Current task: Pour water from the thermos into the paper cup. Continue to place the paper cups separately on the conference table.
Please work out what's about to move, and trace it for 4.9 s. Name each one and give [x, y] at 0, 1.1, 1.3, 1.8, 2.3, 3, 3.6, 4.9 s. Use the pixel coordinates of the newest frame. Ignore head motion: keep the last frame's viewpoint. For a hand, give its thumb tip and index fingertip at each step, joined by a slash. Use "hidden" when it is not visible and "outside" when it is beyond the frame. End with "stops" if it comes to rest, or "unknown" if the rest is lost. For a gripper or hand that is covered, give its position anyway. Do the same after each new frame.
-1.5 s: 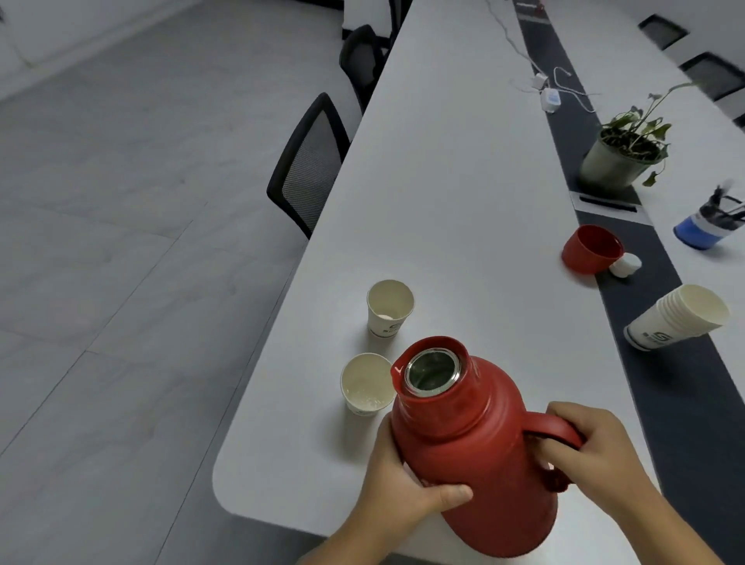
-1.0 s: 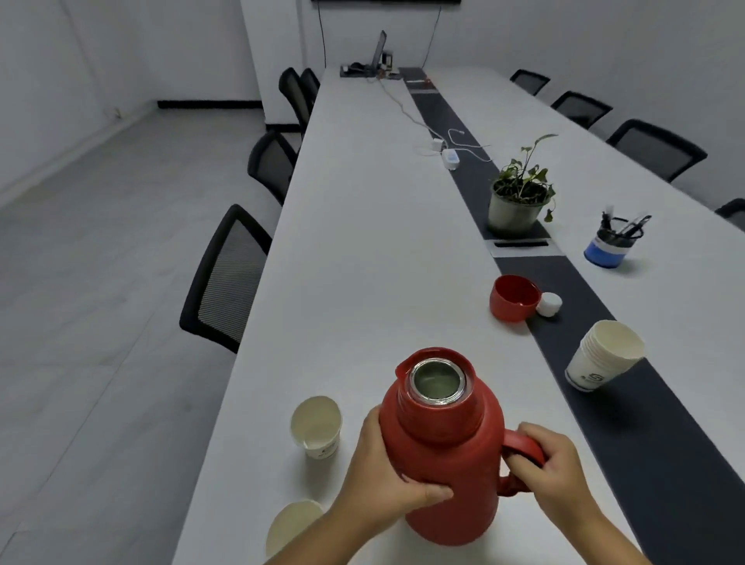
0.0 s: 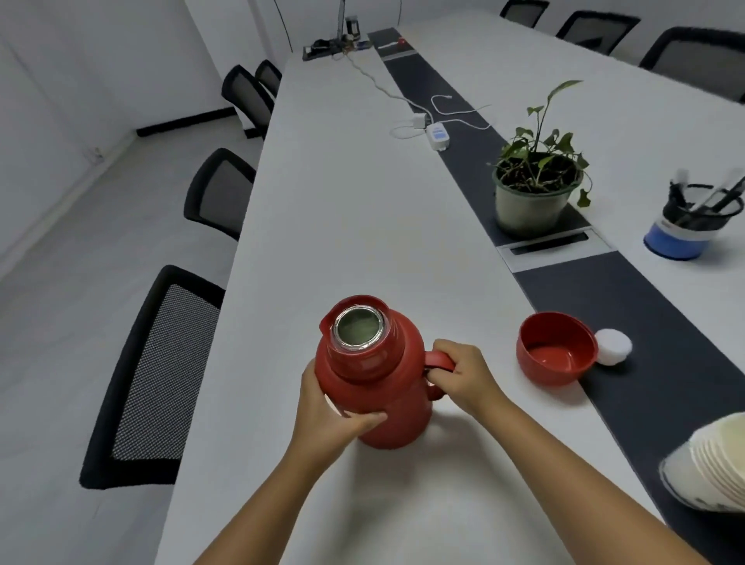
red thermos: [375, 375] [379, 380] [379, 380] [379, 380] [379, 380] [379, 380] [379, 380] outside
white paper cup: [724, 457] [743, 469] [738, 467] outside outside outside stops
left hand: [384, 425]/[344, 358] outside outside outside/[673, 416] outside outside [372, 448]/[311, 381] outside
right hand: [431, 376]/[439, 378] outside outside outside outside outside [444, 397]/[446, 360] outside

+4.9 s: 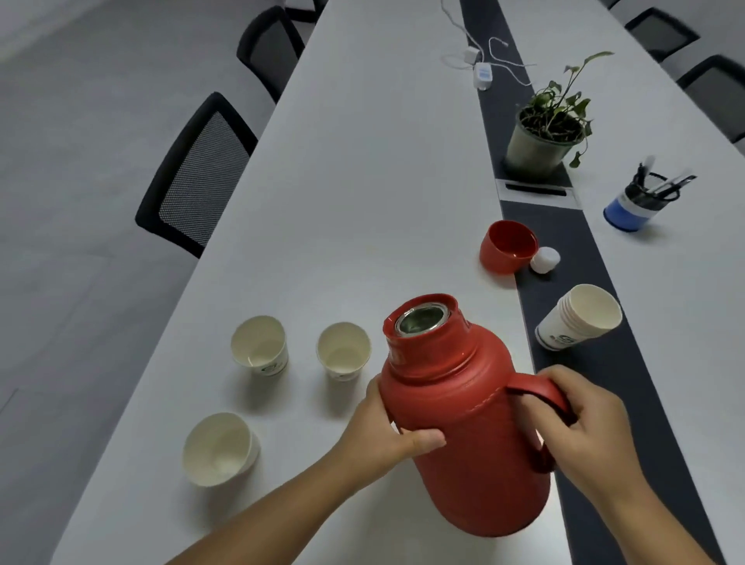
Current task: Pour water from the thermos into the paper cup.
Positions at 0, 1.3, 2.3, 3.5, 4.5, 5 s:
red thermos: [462, 419] [427, 430] [426, 432] [432, 434] [430, 405] [452, 278]
left hand: [450, 442]/[423, 368] [391, 440]/[383, 399] [395, 440]/[386, 403] [395, 443]/[388, 407] [418, 432]/[389, 363] [455, 299]/[430, 247]
right hand: [510, 392]/[518, 408] [436, 379]/[462, 396] [430, 373]/[458, 397] [434, 370]/[461, 395] [469, 379]/[486, 405] [502, 279]/[506, 304]

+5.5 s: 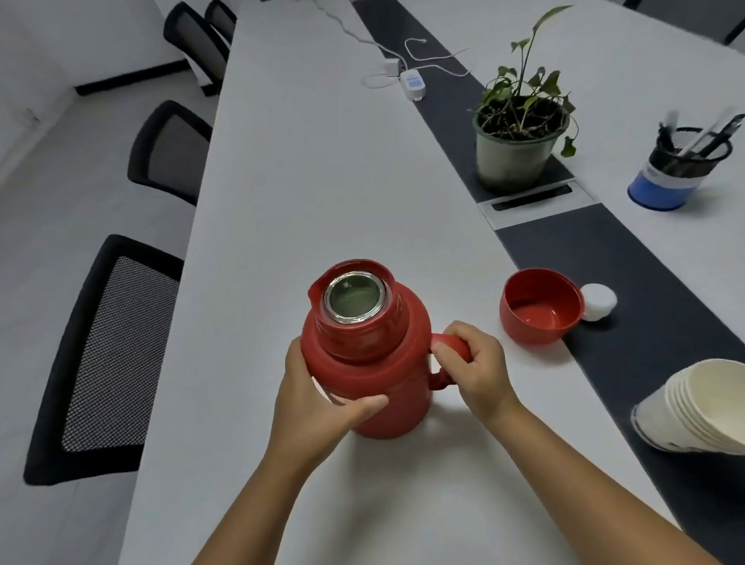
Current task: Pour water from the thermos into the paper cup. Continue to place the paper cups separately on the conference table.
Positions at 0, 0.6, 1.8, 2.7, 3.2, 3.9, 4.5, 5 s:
red thermos: [370, 354] [357, 346] [357, 346] [357, 346] [357, 346] [357, 346] [355, 342] [413, 414]
white paper cup: [715, 402] [715, 402] [740, 416] outside outside outside stops
left hand: [386, 407]/[339, 333] [400, 435]/[362, 385] outside/[742, 403] outside outside outside [358, 393]/[332, 310] [422, 526]/[352, 382]
right hand: [430, 343]/[442, 362] [497, 373]/[491, 350] outside outside outside outside/[451, 496] [418, 348]/[422, 351] [493, 418]/[530, 448]

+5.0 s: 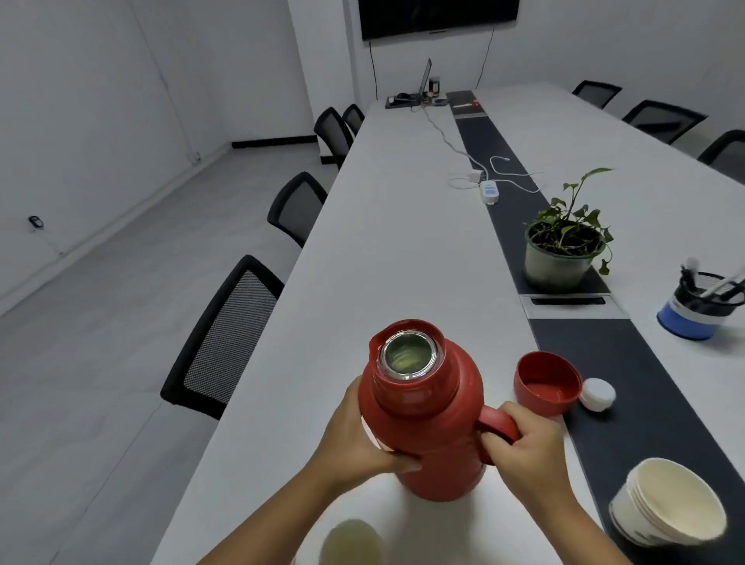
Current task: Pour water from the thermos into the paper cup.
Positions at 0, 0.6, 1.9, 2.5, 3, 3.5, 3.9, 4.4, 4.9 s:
red thermos: [426, 414] outside outside outside outside outside outside outside outside
left hand: [415, 471]/[392, 375] outside outside outside outside outside outside outside outside
right hand: [480, 432]/[498, 451] outside outside outside outside outside outside outside outside

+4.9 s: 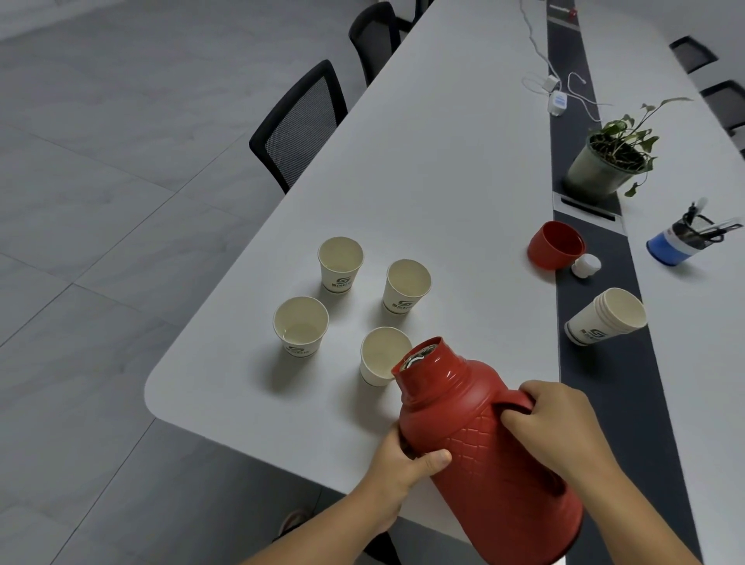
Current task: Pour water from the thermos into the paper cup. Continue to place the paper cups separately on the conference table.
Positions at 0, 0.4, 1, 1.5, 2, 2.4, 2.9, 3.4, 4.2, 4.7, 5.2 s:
red thermos: [485, 452] [482, 446] [488, 411] [536, 275] [514, 201] [508, 204] stops
white paper cup: [619, 311] [619, 311] [619, 311] [619, 311] [619, 311] [619, 311] [619, 311] [625, 321] [639, 317] stops
left hand: [456, 464]/[437, 421] [466, 470]/[434, 418] [477, 463]/[459, 364] [530, 296]/[528, 236] [501, 226]/[508, 182] [503, 230]/[487, 196] [625, 331]/[635, 294] [637, 331]/[633, 298] [648, 330]/[648, 298] [663, 330]/[661, 299] [658, 336]/[659, 304]
right hand: [508, 406]/[526, 427] [504, 403]/[520, 421] [548, 453]/[560, 465] [567, 315]/[577, 321] [542, 225]/[557, 228] [571, 231]/[570, 225] [641, 336]/[640, 312] [636, 355]/[644, 341] [646, 352]/[653, 339] [649, 354]/[658, 343] [654, 359]/[659, 347]

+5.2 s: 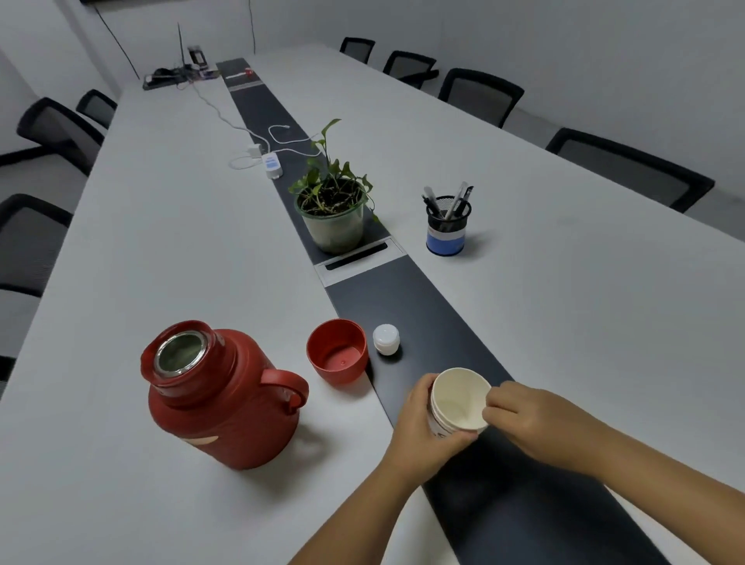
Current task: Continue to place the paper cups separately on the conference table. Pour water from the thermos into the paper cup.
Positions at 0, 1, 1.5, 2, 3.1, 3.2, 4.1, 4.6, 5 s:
red thermos: [221, 396] [221, 396] [221, 396] [221, 396] [219, 395] [222, 396] outside outside outside
white paper cup: [461, 400] outside outside outside hidden hidden outside stops
left hand: [485, 433]/[458, 382] outside outside outside [211, 438]/[178, 370] [214, 438]/[182, 373] outside outside outside
right hand: [507, 440]/[499, 432] outside outside outside [277, 388]/[268, 381] [281, 389]/[273, 381] outside outside outside

